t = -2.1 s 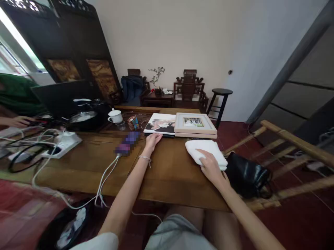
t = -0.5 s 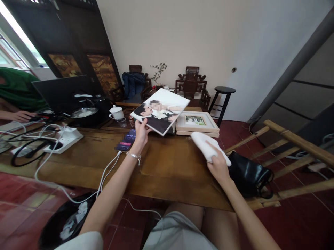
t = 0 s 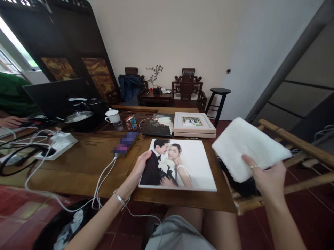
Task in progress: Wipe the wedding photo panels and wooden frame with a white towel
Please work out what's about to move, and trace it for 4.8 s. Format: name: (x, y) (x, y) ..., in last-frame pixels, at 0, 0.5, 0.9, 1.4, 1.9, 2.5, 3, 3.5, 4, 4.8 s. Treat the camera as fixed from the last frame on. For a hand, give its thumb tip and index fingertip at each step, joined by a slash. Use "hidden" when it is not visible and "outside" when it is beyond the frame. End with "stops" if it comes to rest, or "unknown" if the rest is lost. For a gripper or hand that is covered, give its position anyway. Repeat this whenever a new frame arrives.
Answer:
white wedding photo panel: (177, 163) (179, 158) (176, 157) (177, 153) stops
folded white towel: (248, 148) (232, 143) (203, 159) (200, 154) (198, 150) (201, 154) (201, 158) (197, 147) (198, 152) (195, 143)
left hand: (154, 151)/(156, 151) (161, 146)/(161, 148) (166, 155)/(161, 149) (166, 152)/(163, 147) (166, 150)/(158, 149) (167, 150)/(168, 143) stops
right hand: (241, 155)/(252, 149) (230, 159)/(232, 161) (204, 176)/(198, 180) (198, 169)/(193, 171) (196, 166)/(191, 166) (203, 166)/(192, 165) (203, 173)/(193, 174) (197, 158)/(189, 155) (199, 165)/(191, 164) (195, 152)/(188, 150)

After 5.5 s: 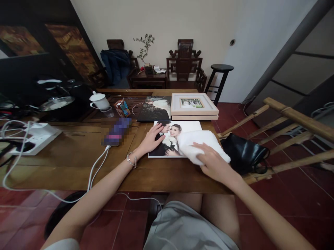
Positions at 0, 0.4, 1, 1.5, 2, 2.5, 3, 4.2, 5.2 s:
folded white towel: (202, 147) (199, 129) (207, 161) (195, 127) (199, 153) (186, 130) (188, 144) (196, 156) (189, 154)
right hand: (206, 163)/(195, 162) (200, 139)/(193, 138) (212, 180)/(207, 187) (194, 135)/(187, 135) (199, 169)/(188, 170) (183, 140)/(174, 139) (187, 159)/(176, 158) (197, 179)/(189, 180) (195, 177)/(186, 179)

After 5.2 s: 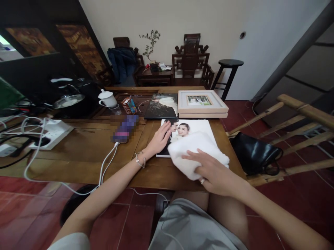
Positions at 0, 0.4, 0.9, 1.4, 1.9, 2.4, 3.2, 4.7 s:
folded white towel: (197, 153) (205, 130) (173, 118) (205, 122) (215, 159) (207, 128) (212, 156) (201, 146)
left hand: (171, 131)/(172, 124) (172, 135)/(173, 129) stops
right hand: (203, 176)/(194, 178) (205, 138)/(201, 140) (171, 123)/(168, 124) (208, 128)/(204, 130) (219, 184)/(212, 188) (210, 141)/(196, 137) (216, 176)/(202, 175) (203, 162)/(188, 158)

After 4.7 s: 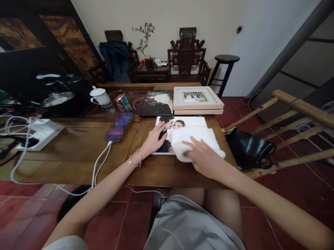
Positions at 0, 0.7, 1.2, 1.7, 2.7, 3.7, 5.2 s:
folded white towel: (197, 143) (190, 121) (196, 145) (207, 133) (189, 130) (196, 130) (167, 117)
right hand: (198, 158)/(183, 155) (185, 131)/(180, 130) (198, 162)/(185, 161) (207, 145)/(195, 142) (188, 143)/(176, 139) (194, 145)/(184, 141) (168, 123)/(163, 124)

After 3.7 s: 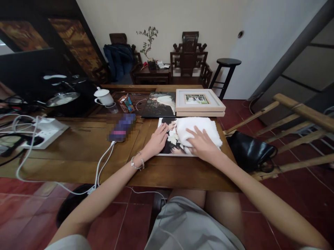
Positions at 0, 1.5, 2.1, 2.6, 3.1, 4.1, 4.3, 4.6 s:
folded white towel: (198, 132) (170, 118) (206, 127) (208, 151) (201, 124) (197, 128) (194, 124) (195, 139)
right hand: (195, 147)/(185, 143) (171, 124)/(165, 125) (211, 138)/(200, 136) (214, 169)/(200, 169) (200, 137)/(189, 133) (189, 143)/(183, 138) (188, 138)/(181, 133) (193, 157)/(184, 155)

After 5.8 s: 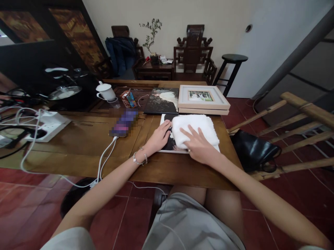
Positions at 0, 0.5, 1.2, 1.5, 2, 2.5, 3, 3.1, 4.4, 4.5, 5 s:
folded white towel: (195, 132) (197, 140) (184, 143) (199, 143) (181, 118) (200, 118) (210, 148) (210, 152) (207, 134) (204, 126) (204, 125)
left hand: (170, 131)/(173, 123) (170, 131)/(174, 124) (166, 124)/(169, 115) (172, 130)/(175, 121) (173, 133)/(177, 128) stops
right hand: (192, 148)/(183, 146) (194, 157)/(184, 154) (182, 165)/(175, 164) (205, 163)/(191, 163) (179, 125)/(172, 126) (199, 127)/(193, 128) (213, 172)/(204, 171) (214, 176)/(204, 175) (211, 148)/(196, 147) (207, 137)/(196, 138) (208, 136)/(196, 135)

